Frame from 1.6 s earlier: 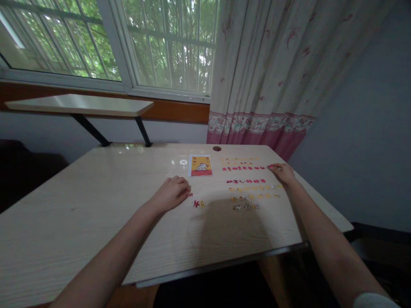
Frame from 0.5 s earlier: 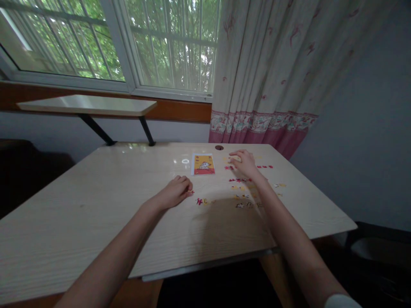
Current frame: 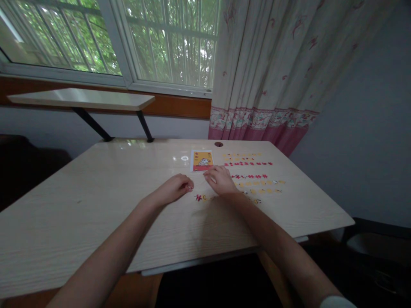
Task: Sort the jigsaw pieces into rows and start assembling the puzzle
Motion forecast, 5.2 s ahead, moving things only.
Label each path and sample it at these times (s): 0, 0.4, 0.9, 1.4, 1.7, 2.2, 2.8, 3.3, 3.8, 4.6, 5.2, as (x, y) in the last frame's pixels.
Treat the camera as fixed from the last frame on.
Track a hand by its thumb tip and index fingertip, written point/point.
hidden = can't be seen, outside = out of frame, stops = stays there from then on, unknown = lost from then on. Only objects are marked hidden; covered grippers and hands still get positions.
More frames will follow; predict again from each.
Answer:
yellow jigsaw piece: hidden (195, 178) (196, 181) (205, 173) (213, 165) (229, 154) (257, 160) stops
yellow jigsaw piece with dark mark: (212, 197) (212, 197) (212, 197) (212, 197) (212, 197) (212, 197) (212, 197) (212, 197) (211, 196) (199, 184) (200, 183)
left hand: (193, 188)/(193, 190) (196, 177)/(194, 174) (197, 179)/(196, 178) (194, 175)/(194, 174) (195, 177)/(194, 175) (198, 181)/(197, 181) (198, 183)/(198, 183) (200, 185)/(199, 186) (200, 185)/(199, 187) (201, 185)/(201, 182) (201, 183)/(199, 180)
right hand: (205, 178)/(203, 175) (197, 183)/(196, 173) (197, 183)/(195, 174) (206, 175)/(203, 167) (215, 167)/(213, 160) (231, 156)/(230, 152) (258, 161)/(258, 160) (239, 165)/(237, 164) (210, 200)/(209, 196) (199, 189)/(199, 187) (201, 187)/(200, 180)

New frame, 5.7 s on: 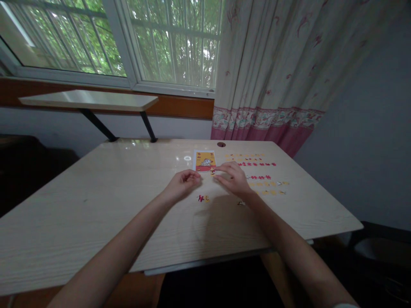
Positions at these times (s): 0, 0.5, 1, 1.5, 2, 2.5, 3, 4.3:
yellow jigsaw piece with dark mark: (213, 173) (223, 163) (265, 158) stops
yellow jigsaw piece: (207, 198) (207, 198) (207, 198) (207, 198) (205, 198) (207, 198) (208, 198) (211, 180)
left hand: (202, 181)/(200, 178) (204, 189)/(203, 188) (207, 203)/(207, 196) (207, 204)/(207, 199) (207, 204)/(206, 197) (207, 203)/(205, 196) (207, 202)/(206, 197) (203, 181)/(202, 180)
right hand: (214, 177)/(213, 171) (226, 167)/(224, 160) (264, 158)/(265, 158) (263, 159)/(262, 157) (216, 189)/(214, 186) (210, 199)/(209, 197) (211, 197)/(210, 198) (213, 184)/(210, 177)

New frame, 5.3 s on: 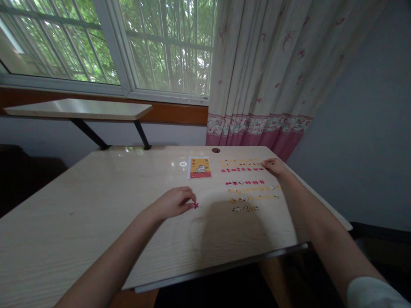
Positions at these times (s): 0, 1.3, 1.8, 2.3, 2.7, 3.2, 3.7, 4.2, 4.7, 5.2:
yellow and red picture card: (200, 168) (200, 168) (200, 168) (200, 168) (200, 168) (200, 168) (200, 168) (200, 168) (199, 190) (201, 194)
red jigsaw piece with pale mark: (195, 205) (201, 191) (204, 192) (222, 176) (229, 171) (267, 181) (270, 182) stops
left hand: (193, 204)/(196, 205) (201, 191)/(199, 189) (203, 192)/(200, 189) (192, 194)/(194, 193) (191, 193)/(192, 193) (190, 190)/(190, 180) (191, 188)/(188, 177) (190, 191)/(189, 181) (187, 192)/(186, 181) (189, 198)/(188, 182)
right hand: (263, 164)/(264, 164) (208, 192)/(204, 187) (205, 196)/(204, 190) (224, 179)/(222, 171) (231, 174)/(229, 168) (269, 181)/(267, 179) (272, 183)/(270, 181) (214, 187)/(213, 175) (208, 199)/(204, 196) (211, 209)/(208, 184)

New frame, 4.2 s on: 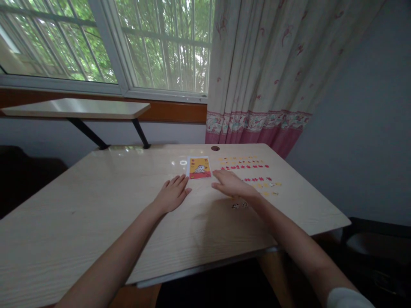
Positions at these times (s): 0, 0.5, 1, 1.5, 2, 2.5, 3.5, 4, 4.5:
yellow and red picture card: (200, 168) (199, 188) (201, 192) (201, 192) (201, 192) (201, 192) (201, 192) (201, 192) (199, 183)
left hand: (190, 189)/(189, 179) (187, 190)/(186, 179) (189, 196)/(188, 180) (189, 196)/(189, 181) (189, 197)/(189, 181) (188, 198)/(188, 181) (188, 199)/(188, 180) (189, 204)/(191, 185) (188, 194)/(191, 187)
right hand: (213, 185)/(213, 173) (208, 196)/(204, 194) (211, 206)/(208, 182) (212, 206)/(210, 179) (212, 206)/(209, 180) (213, 207)/(209, 181) (214, 207)/(209, 181) (214, 200)/(210, 179) (228, 160)/(229, 159)

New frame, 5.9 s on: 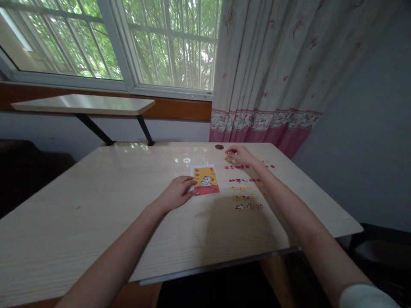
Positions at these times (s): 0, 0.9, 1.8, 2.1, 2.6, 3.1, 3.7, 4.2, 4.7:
yellow corner jigsaw piece: (227, 155) (205, 184) (198, 197) (196, 197) (197, 193) stops
left hand: (196, 191)/(198, 184) (204, 187)/(203, 189) (194, 187)/(198, 182) (194, 186)/(198, 181) (193, 184)/(197, 179) (192, 183)/(195, 175) (195, 188)/(196, 175) (192, 186)/(192, 174) (192, 185)/(194, 181)
right hand: (228, 156)/(225, 155) (208, 188)/(206, 182) (200, 199)/(201, 195) (198, 199)/(198, 194) (200, 196)/(196, 195) (204, 192)/(200, 188) (203, 198)/(199, 192) (203, 198)/(198, 192) (205, 196)/(202, 190)

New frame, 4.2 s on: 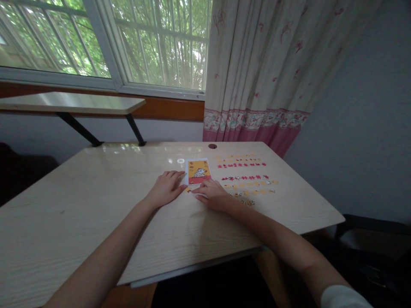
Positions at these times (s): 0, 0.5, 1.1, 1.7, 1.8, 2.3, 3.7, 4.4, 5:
yellow corner jigsaw piece: hidden hidden (237, 158) (236, 157) (236, 157) (231, 157) (201, 183) (210, 182) (211, 189)
left hand: (185, 186)/(185, 174) (185, 185)/(187, 181) (184, 184)/(187, 179) (184, 184)/(187, 179) (184, 184)/(187, 179) (185, 184)/(189, 180) (198, 185)/(198, 188) (184, 186)/(185, 187) (187, 190)/(187, 189)
right hand: (196, 198)/(192, 192) (198, 195)/(195, 190) (239, 160)/(237, 159) (240, 161)/(235, 160) (240, 162)/(235, 160) (233, 159)/(231, 160) (203, 187)/(199, 181) (213, 184)/(213, 180) (213, 190)/(211, 187)

